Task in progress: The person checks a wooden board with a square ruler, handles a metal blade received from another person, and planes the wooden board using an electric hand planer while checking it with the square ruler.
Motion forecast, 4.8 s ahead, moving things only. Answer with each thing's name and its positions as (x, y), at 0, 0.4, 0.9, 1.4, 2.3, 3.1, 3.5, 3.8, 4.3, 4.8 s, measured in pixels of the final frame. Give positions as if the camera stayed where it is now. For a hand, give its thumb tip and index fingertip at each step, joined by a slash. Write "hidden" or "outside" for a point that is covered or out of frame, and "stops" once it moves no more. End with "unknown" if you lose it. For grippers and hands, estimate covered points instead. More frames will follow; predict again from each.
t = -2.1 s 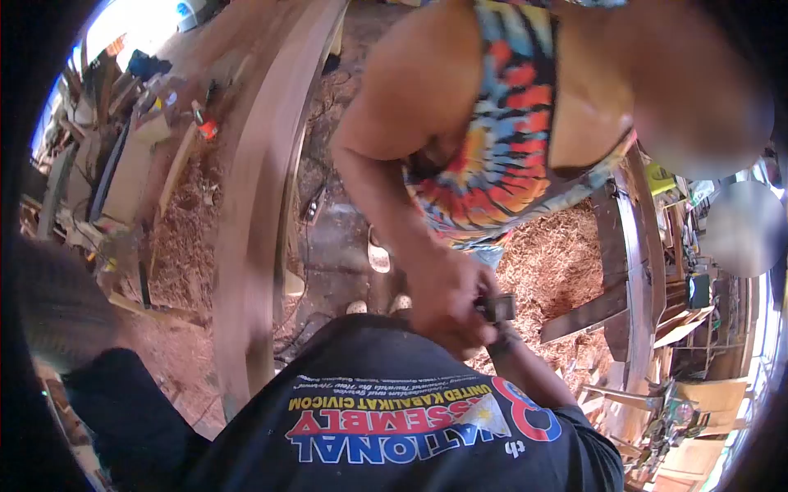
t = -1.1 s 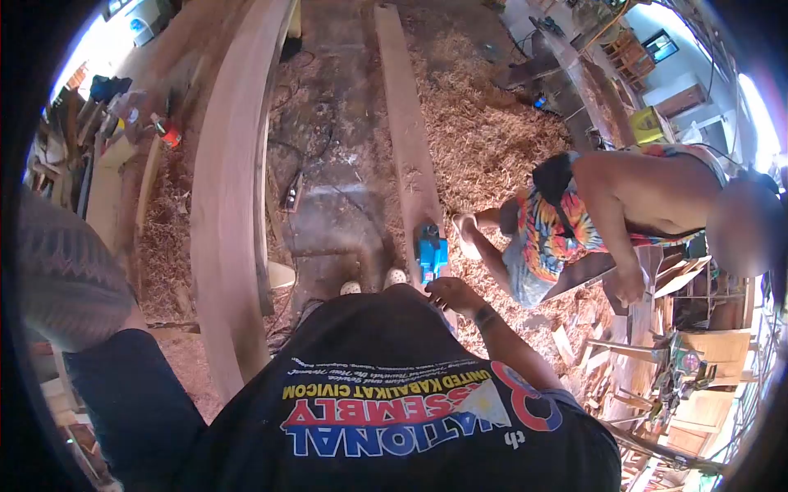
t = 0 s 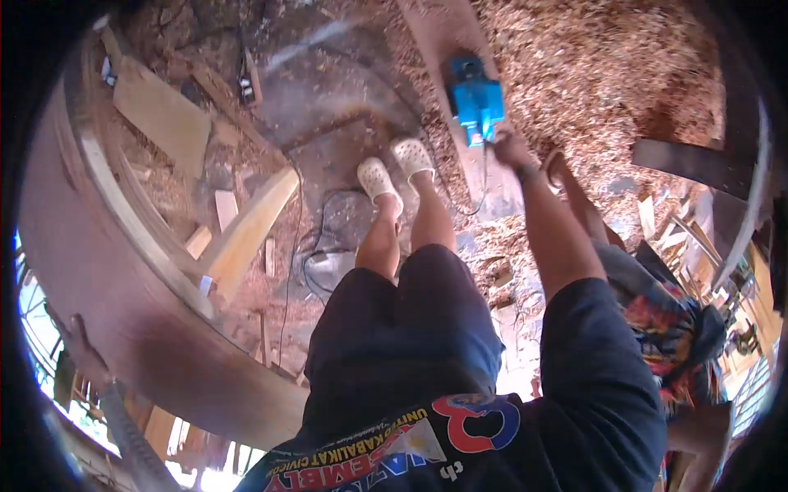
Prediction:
blue electric hand planer: (475, 102) (475, 99) (461, 138) (490, 213) hidden hidden hidden hidden hidden hidden
metal square ruler with yellow handle: hidden hidden hidden hidden outside (210, 473) (222, 462) (213, 472) (200, 460) hidden
left hand: (78, 321)/(55, 310) (74, 361)/(64, 345) (79, 331)/(65, 318) (76, 330)/(49, 331) (66, 349)/(49, 340) (226, 446)/(235, 467) (255, 454)/(247, 457) (244, 460)/(240, 459) (212, 410)/(230, 396) unknown
right hand: (481, 141)/(491, 130) (467, 102)/(483, 95) (459, 126)/(470, 122) (483, 212)/(485, 198) unknown

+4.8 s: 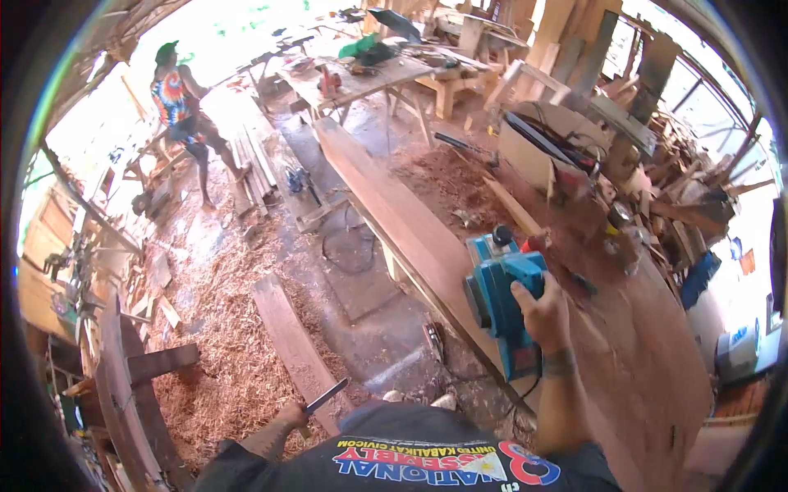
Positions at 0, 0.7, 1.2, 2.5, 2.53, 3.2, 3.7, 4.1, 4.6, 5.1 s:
blue electric hand planer: (505, 295) (503, 312) (580, 409) (435, 238) (430, 234) (393, 183) (563, 370) (577, 379) (479, 282) (416, 206)
metal square ruler with yellow handle: (320, 401) (345, 414) (412, 439) (394, 411) (393, 411) (386, 412) (426, 409) (441, 420) (413, 406) (315, 347)
left hand: (309, 416)/(308, 412) (349, 426)/(350, 425) (395, 447)/(394, 443) (382, 430)/(380, 429) (381, 431)/(380, 430) (377, 431)/(376, 430) (408, 424)/(406, 422) (426, 427)/(424, 420) (402, 426)/(398, 422) (316, 370)/(313, 370)
right hand: (520, 284)/(527, 282) (516, 282)/(520, 295) (604, 403)/(602, 403) (427, 198)/(443, 213) (422, 193)/(438, 208) (372, 145)/(386, 163) (585, 374)/(586, 368) (598, 389)/(599, 385) (474, 248)/(487, 259) (393, 168)/(410, 183)

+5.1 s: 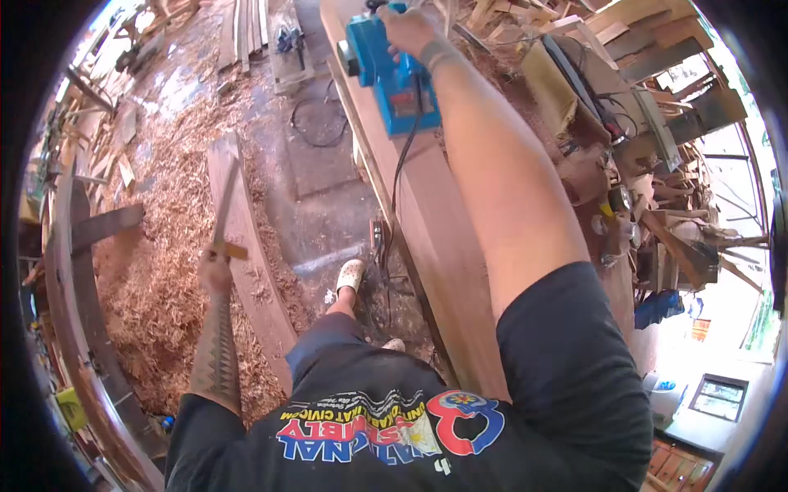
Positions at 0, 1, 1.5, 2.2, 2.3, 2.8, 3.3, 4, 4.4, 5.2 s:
blue electric hand planer: (389, 68) (514, 364) (393, 125) (440, 247) (465, 315) (398, 155) (340, 22) (485, 342) (464, 269) (347, 17)
metal square ruler with yellow handle: (224, 215) (417, 119) (265, 111) (305, 273) (309, 273) (303, 273) (280, 265) (392, 84) (395, 83) (269, 228)
left hand: (222, 244)/(222, 243) (385, 136)/(377, 125) (259, 150)/(258, 149) (292, 293)/(285, 290) (297, 292)/(291, 288) (291, 291)/(286, 287) (269, 284)/(266, 282) (363, 99)/(363, 86) (364, 97)/(359, 85) (258, 254)/(261, 254)
right hand: (375, 14)/(392, 40) (529, 397)/(535, 385) (392, 71)/(415, 93) (470, 237)/(462, 239) (500, 338)/(492, 327) (414, 125)/(418, 141) outside/(339, 7) (518, 393)/(510, 375) (496, 306)/(487, 295) outside

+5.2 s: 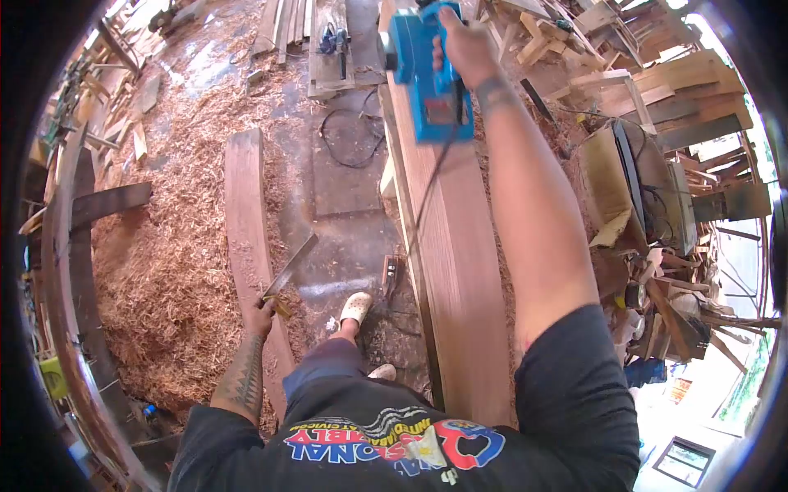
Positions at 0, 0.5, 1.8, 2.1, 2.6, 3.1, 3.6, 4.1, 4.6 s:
blue electric hand planer: (430, 69) (472, 225) (506, 394) (473, 206) (492, 405) outside (502, 490) (498, 412) (488, 270)
metal square ruler with yellow handle: (287, 273) (277, 210) (458, 177) (259, 137) (342, 230) (493, 320) (499, 325) (323, 291) (287, 307)
left hand: (273, 300)/(275, 299) (262, 250)/(263, 243) (403, 188)/(405, 172) (237, 183)/(240, 175) (313, 273)/(312, 254) (458, 335)/(453, 320) (458, 340)/(456, 324) (301, 327)/(302, 316) (275, 341)/(274, 330)
right hand: (439, 13)/(437, 30) (513, 183)/(496, 199) (535, 399)/(523, 397) (499, 142)/(485, 158) (533, 394)/(516, 384) outside outside/(512, 490) (536, 402)/(517, 394) (540, 198)/(512, 200)

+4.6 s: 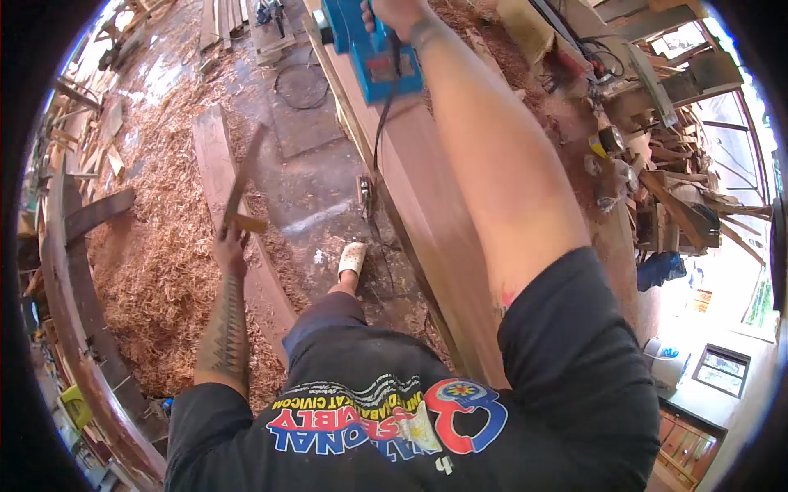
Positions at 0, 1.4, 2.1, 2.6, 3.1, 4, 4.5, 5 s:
blue electric hand planer: (369, 43) (530, 413) (437, 151) (531, 421) (541, 455) (520, 434) outside outside
metal square ruler with yellow handle: (240, 188) (473, 236) (249, 158) (462, 237) (465, 211) (357, 358) (518, 386) (514, 370)
left hand: (231, 222)/(233, 217) (436, 264)/(426, 243) (243, 215)/(238, 202) (419, 262)/(413, 246) (415, 245)/(408, 228) (348, 388)/(339, 375) (489, 404)/(482, 396) (480, 394)/(476, 386)
right hand: outside (553, 430)/(539, 413) (451, 72)/(431, 91) (557, 432)/(545, 415) (554, 487)/(545, 467) (548, 430)/(533, 421) outside outside

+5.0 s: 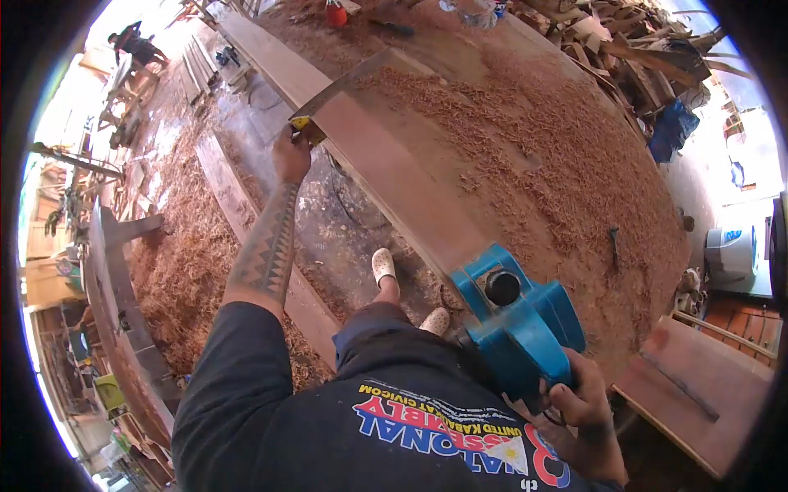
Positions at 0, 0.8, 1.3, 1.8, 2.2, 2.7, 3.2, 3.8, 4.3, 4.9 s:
blue electric hand planer: (520, 326) (324, 125) (273, 78) (576, 386) (591, 477) outside outside outside (649, 435) (640, 371)
metal square ruler with yellow handle: (327, 93) (229, 169) (324, 300) hidden hidden hidden hidden (488, 410) (470, 472) outside
left hand: (306, 129)/(301, 123) (257, 188)/(255, 190) (323, 306)/(316, 303) (355, 328)/(351, 326) (385, 318)/(387, 307) (427, 361)/(433, 356) (480, 418)/(469, 413) (479, 424)/(476, 414) (468, 484)/(462, 477) outside
right hand: (555, 389)/(546, 366) (323, 94)/(339, 119) (249, 39)/(261, 52) (591, 391)/(578, 367) (591, 491)/(589, 469) outside outside outside (649, 438)/(654, 429) (649, 363)/(652, 355)

